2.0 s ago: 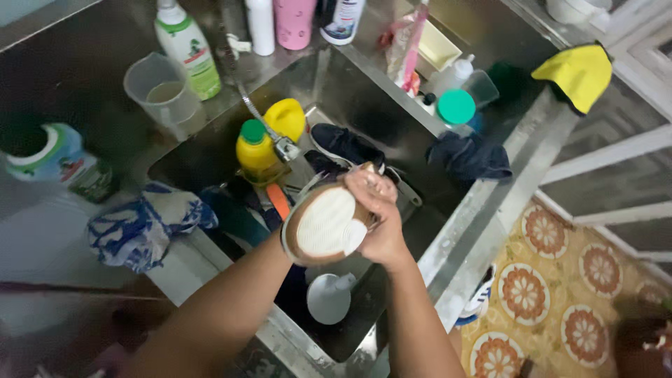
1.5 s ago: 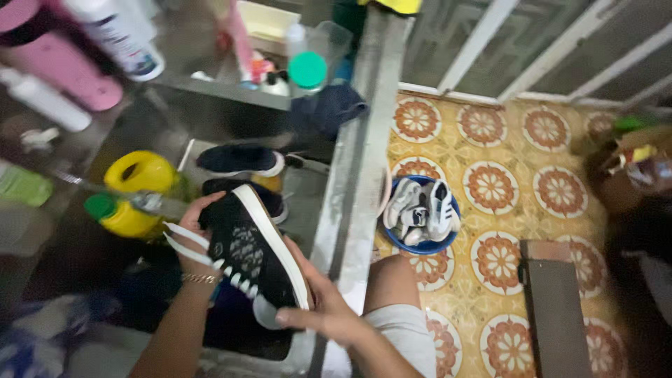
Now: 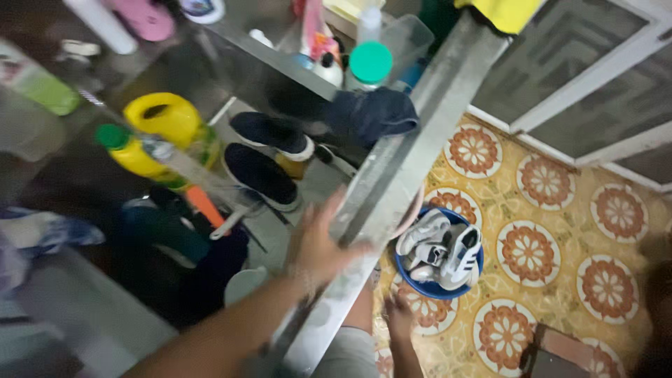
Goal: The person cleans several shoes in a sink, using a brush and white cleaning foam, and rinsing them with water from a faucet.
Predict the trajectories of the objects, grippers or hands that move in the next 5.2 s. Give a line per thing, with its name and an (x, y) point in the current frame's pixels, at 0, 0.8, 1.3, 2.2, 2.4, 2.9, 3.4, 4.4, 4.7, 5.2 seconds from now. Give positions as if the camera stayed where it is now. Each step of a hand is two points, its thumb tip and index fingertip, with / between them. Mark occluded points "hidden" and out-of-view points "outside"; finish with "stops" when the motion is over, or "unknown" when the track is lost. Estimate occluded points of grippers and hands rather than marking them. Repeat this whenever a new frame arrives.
navy sneaker with cream and black sole: (260, 175) (280, 200) (262, 210) (259, 195) (180, 212) (74, 256) (82, 263) (81, 257) (100, 266) (114, 281)
white scrub brush with blue bristles: (236, 215) (236, 215) (236, 215) (236, 215) (240, 217) (252, 222) (265, 228) hidden hidden hidden
left hand: (365, 253)/(335, 192) (276, 217)/(282, 216) (166, 160)/(160, 149) (186, 205)/(199, 189) (163, 297)/(101, 238) (77, 324)/(25, 280) (83, 316)/(43, 278) (97, 302)/(38, 276) (115, 306)/(66, 277) (90, 352)/(76, 294)
right hand: (385, 292)/(384, 282) (398, 311)/(409, 287) (247, 223)/(261, 204) (240, 215)/(270, 191) (216, 226)/(218, 213) (212, 249)/(219, 233) (253, 235)/(254, 220) (261, 290)/(271, 276) (278, 326)/(284, 314) (278, 334)/(284, 308)

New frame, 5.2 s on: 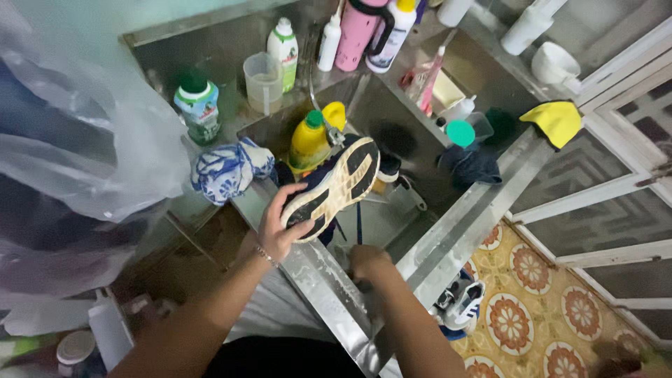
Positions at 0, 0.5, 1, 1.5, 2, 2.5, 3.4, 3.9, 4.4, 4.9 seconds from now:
navy sneaker with cream and black sole: (330, 190) (385, 232) (380, 255) (375, 258) (375, 262) (382, 257) (389, 251) (393, 256) (396, 258) (402, 250)
white scrub brush with blue bristles: hidden (455, 206) (429, 212) (458, 247) (423, 249) (454, 239) (429, 257) (439, 248) (436, 258) (421, 271)
left hand: (312, 222)/(305, 188) (363, 287)/(347, 229) (408, 236)/(411, 200) (404, 245)/(411, 202) (407, 252)/(412, 203) (400, 249)/(411, 203) (390, 204)/(404, 210) (400, 208)/(409, 214) stops
right hand: (355, 280)/(359, 266) (402, 236)/(406, 227) (416, 234)/(402, 227) (423, 246)/(437, 211) (400, 263)/(406, 236) (420, 246)/(423, 227) (393, 277)/(391, 270) (404, 260)/(418, 237) (401, 268)/(414, 246) (384, 287)/(400, 264)

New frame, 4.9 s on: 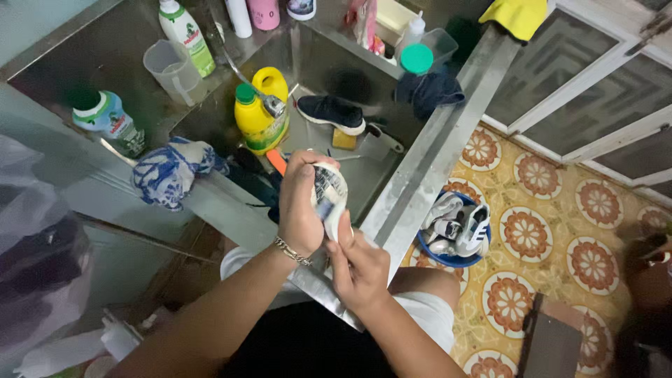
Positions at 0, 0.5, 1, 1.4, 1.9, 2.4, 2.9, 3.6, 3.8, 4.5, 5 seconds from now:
navy sneaker with cream and black sole: (328, 205) (330, 207) (330, 203) (329, 213) (327, 217) (324, 220) (324, 222) (315, 229) (310, 241) (297, 260) (296, 264)
white scrub brush with blue bristles: (332, 220) (341, 247) (336, 232) (339, 249) (348, 239) (345, 238) (348, 238) (348, 225) (341, 218) (331, 238) (330, 246)
left hand: (306, 169)/(328, 167) (310, 171)/(335, 174) (307, 176)/(333, 181) (307, 180)/(332, 183) (307, 190)/(334, 187) (299, 191)/(326, 189) (297, 194)/(328, 193) (323, 224)/(327, 192) (326, 251)/(316, 210) (320, 274)/(308, 231) (310, 282)/(302, 241)
right hand: (335, 245)/(342, 218) (338, 259)/(345, 235) (337, 257)/(344, 230) (337, 263)/(342, 241) (344, 256)/(352, 228) (344, 255)/(349, 229) (348, 257)/(354, 230) (347, 247)/(356, 216) (347, 245)/(346, 236) (346, 267)/(342, 245) (340, 270)/(334, 264)

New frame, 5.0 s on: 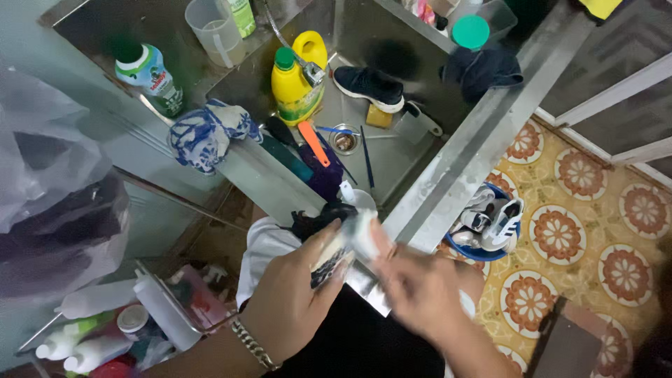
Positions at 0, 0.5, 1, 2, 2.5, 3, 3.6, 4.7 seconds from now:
navy sneaker with cream and black sole: (328, 250) (324, 245) (320, 254) (312, 254) (306, 257) (306, 254) (295, 250) (296, 252)
white scrub brush with blue bristles: (363, 234) (335, 244) (350, 220) (343, 220) (355, 209) (340, 234) (344, 220) (348, 222)
left hand: (341, 271)/(335, 227) (319, 282)/(312, 224) (313, 287)/(301, 239) (302, 282)/(294, 242) (298, 280)/(293, 254) (289, 277)/(296, 261) (275, 276)/(286, 268) (281, 273)/(290, 258)
right hand: (372, 261)/(365, 254) (352, 277)/(343, 266) (357, 243)/(355, 236) (352, 246)/(353, 237) (365, 230)/(360, 207) (351, 251)/(354, 246) (353, 240)/(350, 220) (355, 242)/(349, 215)

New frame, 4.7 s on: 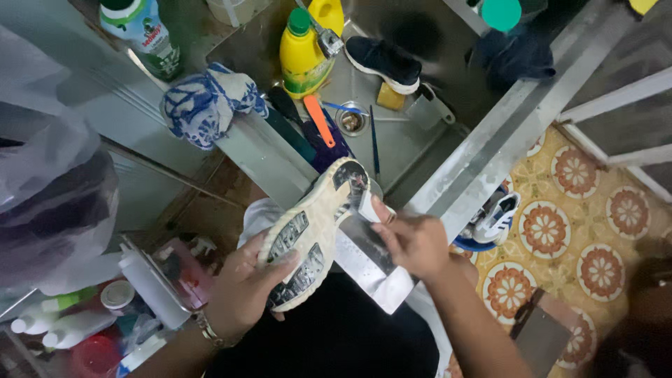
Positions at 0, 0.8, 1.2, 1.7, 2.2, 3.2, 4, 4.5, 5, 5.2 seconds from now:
navy sneaker with cream and black sole: (312, 233) (324, 241) (328, 249) (333, 250) (331, 250) (309, 247) (352, 247) (348, 242) (354, 236) (359, 233)
white scrub brush with blue bristles: (368, 206) (363, 199) (371, 178) (378, 187) (342, 221) hidden (374, 223) (394, 199) (380, 206) (368, 223)
left hand: (296, 255)/(304, 237) (306, 271)/(312, 241) (316, 278)/(317, 246) (319, 282)/(320, 248) (317, 276)/(317, 241) (282, 276)/(279, 241) (341, 272)/(333, 234) (339, 263)/(329, 230) (352, 268)/(347, 228) (355, 262)/(341, 214)
right hand: (372, 228)/(369, 199) (368, 224)/(370, 201) (376, 201)/(383, 201) (382, 206)/(382, 197) (359, 247)/(355, 235) (384, 215)/(386, 214) (384, 252)/(384, 240) (397, 222)/(403, 231) (383, 229)/(392, 235) (375, 249)/(381, 245)

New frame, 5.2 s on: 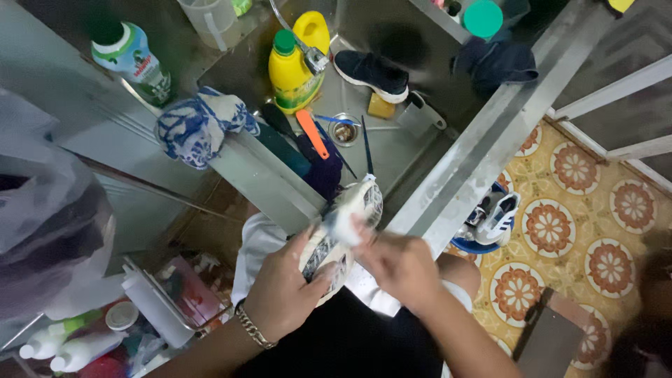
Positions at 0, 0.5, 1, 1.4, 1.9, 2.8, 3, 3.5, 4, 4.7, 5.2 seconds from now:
navy sneaker with cream and black sole: (336, 237) (338, 224) (335, 228) (335, 227) (333, 221) (342, 210) (338, 208) (342, 214) (324, 201) (332, 201) (316, 205)
white scrub brush with blue bristles: (344, 227) (324, 252) (346, 230) (331, 261) (331, 268) (372, 222) (367, 218) (390, 201) (409, 198) (376, 246) (370, 234)
left hand: (333, 266)/(318, 220) (338, 277)/(318, 212) (339, 279)/(319, 212) (341, 281)/(324, 203) (340, 268)/(321, 201) (369, 238)/(385, 175) (371, 239)/(379, 173) (374, 239)/(366, 185) (363, 249)/(363, 178) (364, 257)/(360, 246) (333, 282)/(340, 239)
right hand: (353, 252)/(358, 247) (341, 282)/(339, 257) (353, 257)/(351, 246) (351, 283)/(346, 261) (350, 296)/(345, 275) (387, 259)/(391, 226) (384, 256)/(386, 241) (396, 229)/(398, 229) (420, 229)/(424, 211) (402, 276)/(393, 256) (378, 254)/(373, 226)

